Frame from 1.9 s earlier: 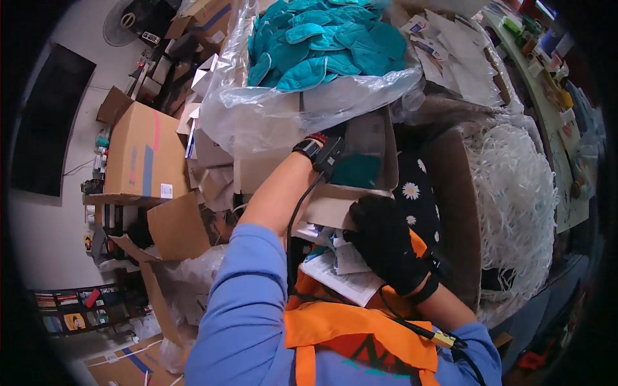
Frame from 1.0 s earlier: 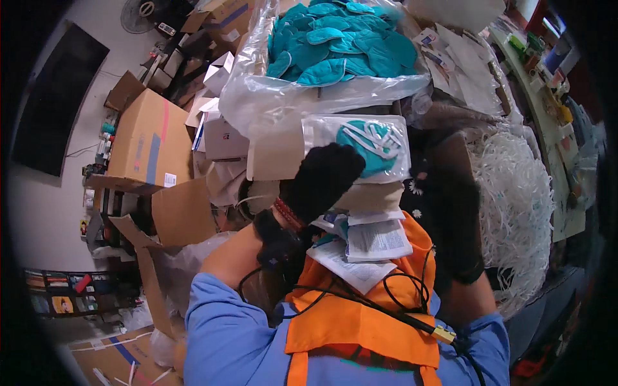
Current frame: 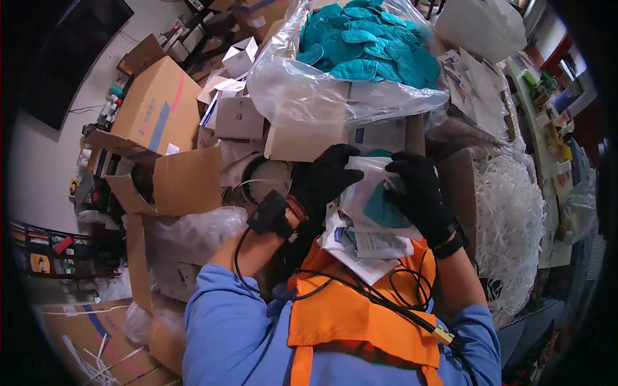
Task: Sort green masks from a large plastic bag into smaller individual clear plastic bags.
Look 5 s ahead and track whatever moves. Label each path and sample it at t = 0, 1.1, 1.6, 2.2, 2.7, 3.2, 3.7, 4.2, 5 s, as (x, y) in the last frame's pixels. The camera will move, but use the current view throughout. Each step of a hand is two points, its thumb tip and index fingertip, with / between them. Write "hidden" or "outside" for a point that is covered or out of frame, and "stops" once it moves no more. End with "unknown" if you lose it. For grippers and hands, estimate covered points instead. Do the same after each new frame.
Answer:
stack of clear packets with teal masks: (379, 199) (374, 210) (383, 208) (368, 215) (370, 227) (371, 241) (356, 248) (381, 224) (402, 203)
stack of clear packets with teal masks: (377, 140) (377, 140) (377, 140) (377, 140) (377, 140) (377, 140) (377, 140) (377, 140) (385, 162)
left hand: (359, 171)/(356, 155) (368, 196)/(374, 185) (354, 189)/(353, 178) (348, 182)/(348, 175) (349, 189)/(342, 181) (357, 195)/(365, 186) (355, 185)/(361, 176) (371, 149)/(366, 143) (371, 136)/(374, 128)
right hand: (394, 189)/(395, 168) (375, 212)/(374, 208) (357, 286)/(353, 274) (384, 190)/(385, 170) (376, 199)/(379, 177) (369, 203)/(371, 199) (362, 242)/(355, 236) (370, 204)/(381, 168) (370, 205)/(380, 178)

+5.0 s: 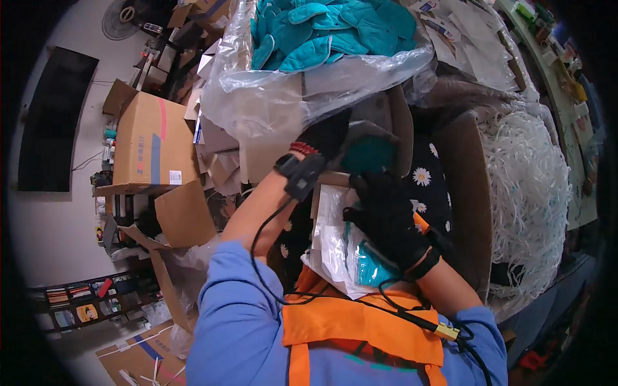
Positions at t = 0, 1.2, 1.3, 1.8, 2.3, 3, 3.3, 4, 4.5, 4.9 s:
stack of clear packets with teal masks: (369, 150) (372, 149) (370, 146) (371, 146) (363, 151) (349, 139) (346, 135) (357, 138) (358, 134) (354, 130)
left hand: (347, 122)/(349, 112) (344, 129)/(345, 122) (340, 126)/(342, 120) (342, 121)/(345, 117) (335, 107)/(342, 101) (345, 116)/(357, 101) (332, 122)/(338, 111) (343, 108)/(349, 96) (338, 119)/(344, 103) (339, 147)/(334, 120)
right hand: (353, 212)/(357, 180) (352, 188)/(347, 183) (354, 192)/(349, 185) (347, 195)/(350, 173) (345, 199)/(342, 156) (360, 122)/(354, 108) (363, 125)/(361, 110) (357, 155)/(357, 150) (381, 121)/(364, 103) (363, 144)/(363, 133)

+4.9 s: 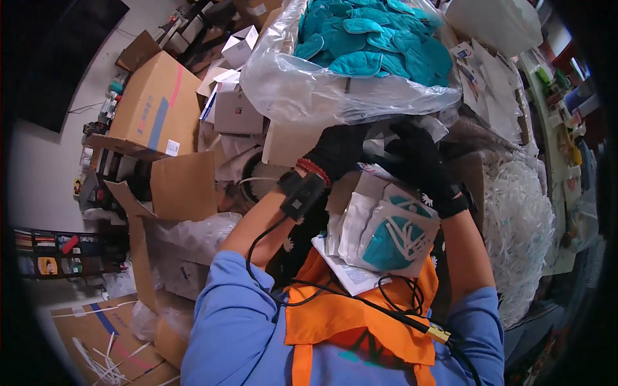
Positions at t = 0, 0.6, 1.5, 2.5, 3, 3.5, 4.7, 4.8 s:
stack of clear packets with teal masks: (383, 143) (383, 145) (390, 154) (387, 156) (402, 153) (396, 147) (402, 138) (400, 138)
left hand: (367, 155)/(368, 130) (370, 130)/(362, 114) (394, 139)/(393, 131) (401, 130)/(402, 124) (405, 138)/(404, 131) (382, 139)/(391, 123) (374, 141)/(370, 102) (370, 140)/(361, 97)
right hand: (391, 157)/(393, 148) (412, 143)/(411, 133) (395, 158)/(397, 154) (405, 168)/(404, 159) (415, 161)/(418, 143) (426, 150)/(425, 140) (437, 151)/(435, 145) (441, 157)/(440, 152)

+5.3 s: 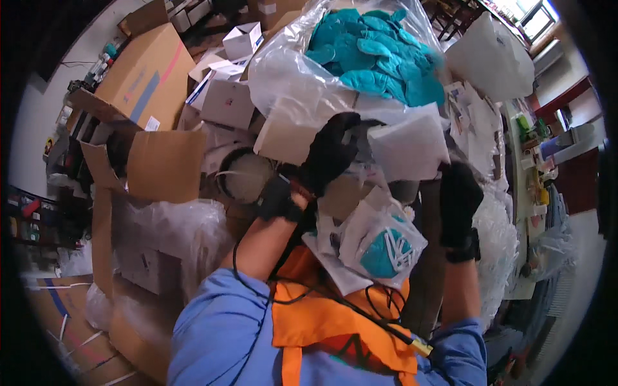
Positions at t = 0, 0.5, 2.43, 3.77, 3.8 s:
stack of clear packets with teal masks: (408, 145) (430, 141) (499, 173) hidden hidden
left hand: (357, 142)/(355, 120) (387, 153)/(387, 127) (367, 160)/(369, 144) (369, 218)/(371, 187) (374, 220)/(375, 190)
right hand: (439, 174)/(439, 171) (466, 172)/(466, 159) (476, 202)/(480, 200) (410, 255)/(409, 242) (410, 255)/(408, 242)

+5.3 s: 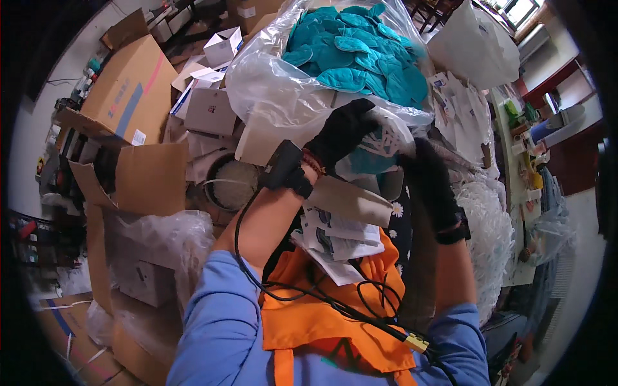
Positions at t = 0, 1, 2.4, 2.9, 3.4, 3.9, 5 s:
stack of clear packets with teal masks: (379, 143) (390, 158) (421, 159) (413, 167) (414, 173) (411, 178) (399, 186)
left hand: (378, 127)/(369, 105) (355, 156)/(354, 148) (350, 147)/(348, 135) (375, 149)/(380, 138) (377, 149)/(381, 140) (382, 147)/(382, 128) (388, 159)/(377, 142)
right hand: (407, 159)/(410, 145) (429, 163)/(429, 165) (457, 186)/(457, 179) (449, 187)/(451, 176) (448, 188)/(448, 180) (441, 187)/(443, 175) (428, 187)/(427, 189)

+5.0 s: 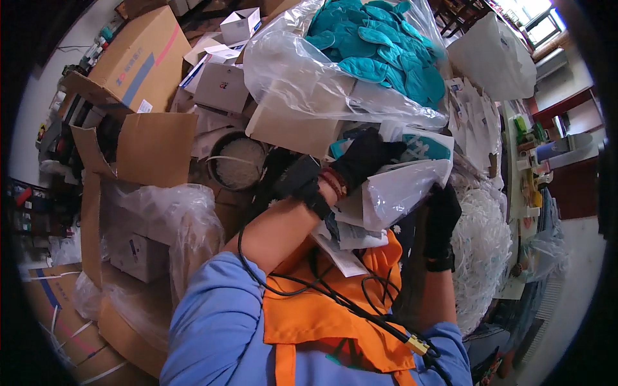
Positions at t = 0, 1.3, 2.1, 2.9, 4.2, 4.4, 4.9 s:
stack of clear packets with teal masks: (408, 180) (473, 178) (449, 142) (482, 165) hidden hidden hidden
pile of paper leaflets and wrapper scraps: (350, 239) (350, 239) (350, 239) (350, 239) (354, 242) (344, 238) (340, 249)
left hand: (401, 153)/(390, 135) (361, 131)/(363, 112) (395, 176)/(393, 160) (364, 152)/(359, 125) (328, 271)/(345, 221) (328, 244)/(344, 197) (347, 211)/(357, 201)
right hand: (437, 186)/(435, 187) (485, 215)/(484, 208) (464, 182)/(464, 173) (486, 200)/(491, 192) (388, 215)/(397, 195) (387, 205)/(396, 190) (377, 219)/(392, 198)

